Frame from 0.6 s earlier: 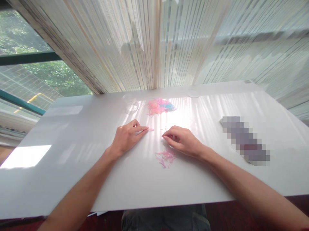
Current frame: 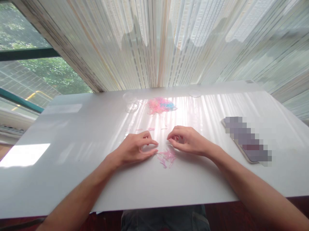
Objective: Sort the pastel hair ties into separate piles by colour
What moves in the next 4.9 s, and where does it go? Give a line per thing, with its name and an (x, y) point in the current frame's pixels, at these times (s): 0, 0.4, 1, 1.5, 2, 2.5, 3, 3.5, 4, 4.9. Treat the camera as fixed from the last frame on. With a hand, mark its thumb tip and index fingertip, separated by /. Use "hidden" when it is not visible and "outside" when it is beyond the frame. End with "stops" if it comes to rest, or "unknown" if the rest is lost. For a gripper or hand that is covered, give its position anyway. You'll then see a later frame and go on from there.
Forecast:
left hand: (155, 150)/(157, 146) (157, 157)/(160, 156) (160, 155)/(166, 153) (161, 157)/(165, 157) (157, 145)/(161, 147) stops
right hand: (172, 142)/(169, 143) (171, 154)/(169, 155) (178, 153)/(169, 158) (178, 151)/(169, 155) (178, 111)/(175, 109) (171, 102)/(167, 103) (172, 96)/(171, 98) (170, 105)/(168, 104) (171, 100)/(168, 99) (173, 101)/(172, 101)

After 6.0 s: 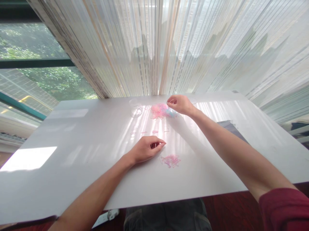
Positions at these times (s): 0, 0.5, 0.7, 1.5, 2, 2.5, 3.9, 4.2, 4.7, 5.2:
bunch of light blue hair ties: (168, 108) (172, 135) (167, 158) (172, 157) hidden hidden hidden hidden hidden hidden
light blue hair tie: hidden hidden hidden hidden (174, 156) (174, 151) (177, 131) stops
left hand: (162, 145)/(164, 147) (160, 138)/(162, 139) (161, 140)/(162, 143) (169, 166)/(173, 153) (169, 159)/(171, 157) (170, 157)/(172, 151) (166, 152)/(169, 153) (166, 153)/(168, 153) (166, 152)/(168, 152) (166, 148)/(167, 149)
right hand: (169, 105)/(167, 105) (176, 134)/(175, 135) (173, 160)/(172, 159) (183, 153)/(177, 157) (180, 161)/(179, 164) (180, 152)/(177, 155) (181, 130)/(180, 132) (180, 130)/(178, 132) (180, 130)/(178, 132) (181, 128)/(179, 129)

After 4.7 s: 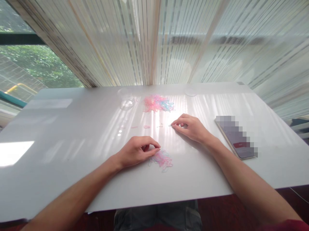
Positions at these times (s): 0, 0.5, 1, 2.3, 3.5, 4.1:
light blue hair tie: hidden hidden (159, 142) (171, 127) stops
left hand: (156, 150)/(158, 150) (155, 146)/(157, 147) (154, 144)/(157, 145) (154, 144)/(155, 145) (154, 144)/(155, 145) (155, 155)/(159, 154)
right hand: (174, 126)/(171, 127) (175, 123)/(173, 124) (164, 145)/(162, 144) (176, 127)/(175, 129) (175, 126)/(174, 126) (166, 151)/(163, 153)

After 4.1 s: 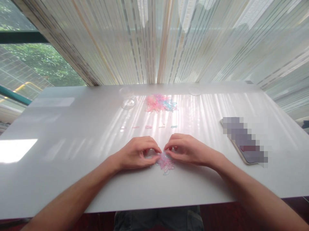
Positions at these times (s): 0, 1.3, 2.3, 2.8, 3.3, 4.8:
pink hair tie: hidden (162, 147) (160, 144) (148, 127) stops
left hand: (157, 156)/(162, 155) (156, 149)/(158, 148) (156, 146)/(157, 146) (143, 129)/(145, 128) (145, 128)/(144, 128) (158, 156)/(161, 157)
right hand: (168, 153)/(166, 154) (167, 149)/(164, 150) (167, 147)/(163, 147) (168, 144)/(165, 146) (167, 145)/(164, 147) (171, 158)/(169, 159)

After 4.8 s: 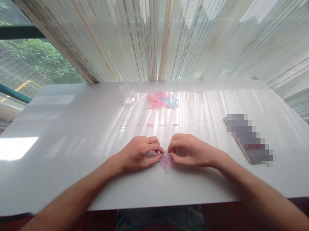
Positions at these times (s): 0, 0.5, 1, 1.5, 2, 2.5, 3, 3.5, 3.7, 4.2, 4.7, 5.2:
light blue hair tie: hidden hidden (167, 152) (165, 151) (172, 134) (176, 125) stops
left hand: (159, 154)/(163, 155) (160, 153)/(161, 153) (158, 156)/(160, 156) (160, 155)/(160, 155) (157, 148)/(159, 145) (155, 145)/(157, 146) (155, 145)/(157, 146) (156, 145)/(158, 147) (156, 145)/(158, 146) (156, 146)/(158, 147) (161, 158)/(165, 153) (162, 155)/(164, 157)
right hand: (172, 156)/(171, 158) (170, 157)/(167, 158) (174, 154)/(171, 156) (170, 156)/(169, 156) (178, 135)/(176, 137) (182, 126)/(181, 128) (183, 125)/(181, 127) (183, 127)/(181, 127) (179, 128)/(177, 124) (176, 125)/(175, 126) (179, 127)/(176, 125) (174, 150)/(172, 152)

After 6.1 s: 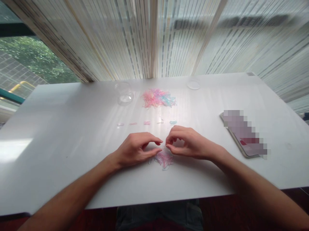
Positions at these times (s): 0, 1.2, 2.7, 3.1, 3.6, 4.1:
light blue hair tie: (165, 145) (161, 140) (174, 122) stops
left hand: (160, 149)/(161, 145) (156, 142)/(157, 142) (154, 142)/(156, 142) (157, 155)/(159, 152) (157, 152)/(158, 154) (157, 152)/(159, 153)
right hand: (170, 146)/(170, 149) (168, 140)/(168, 142) (180, 124)/(178, 123) (172, 137)/(170, 138) (164, 159)/(166, 156) (166, 154)/(167, 155)

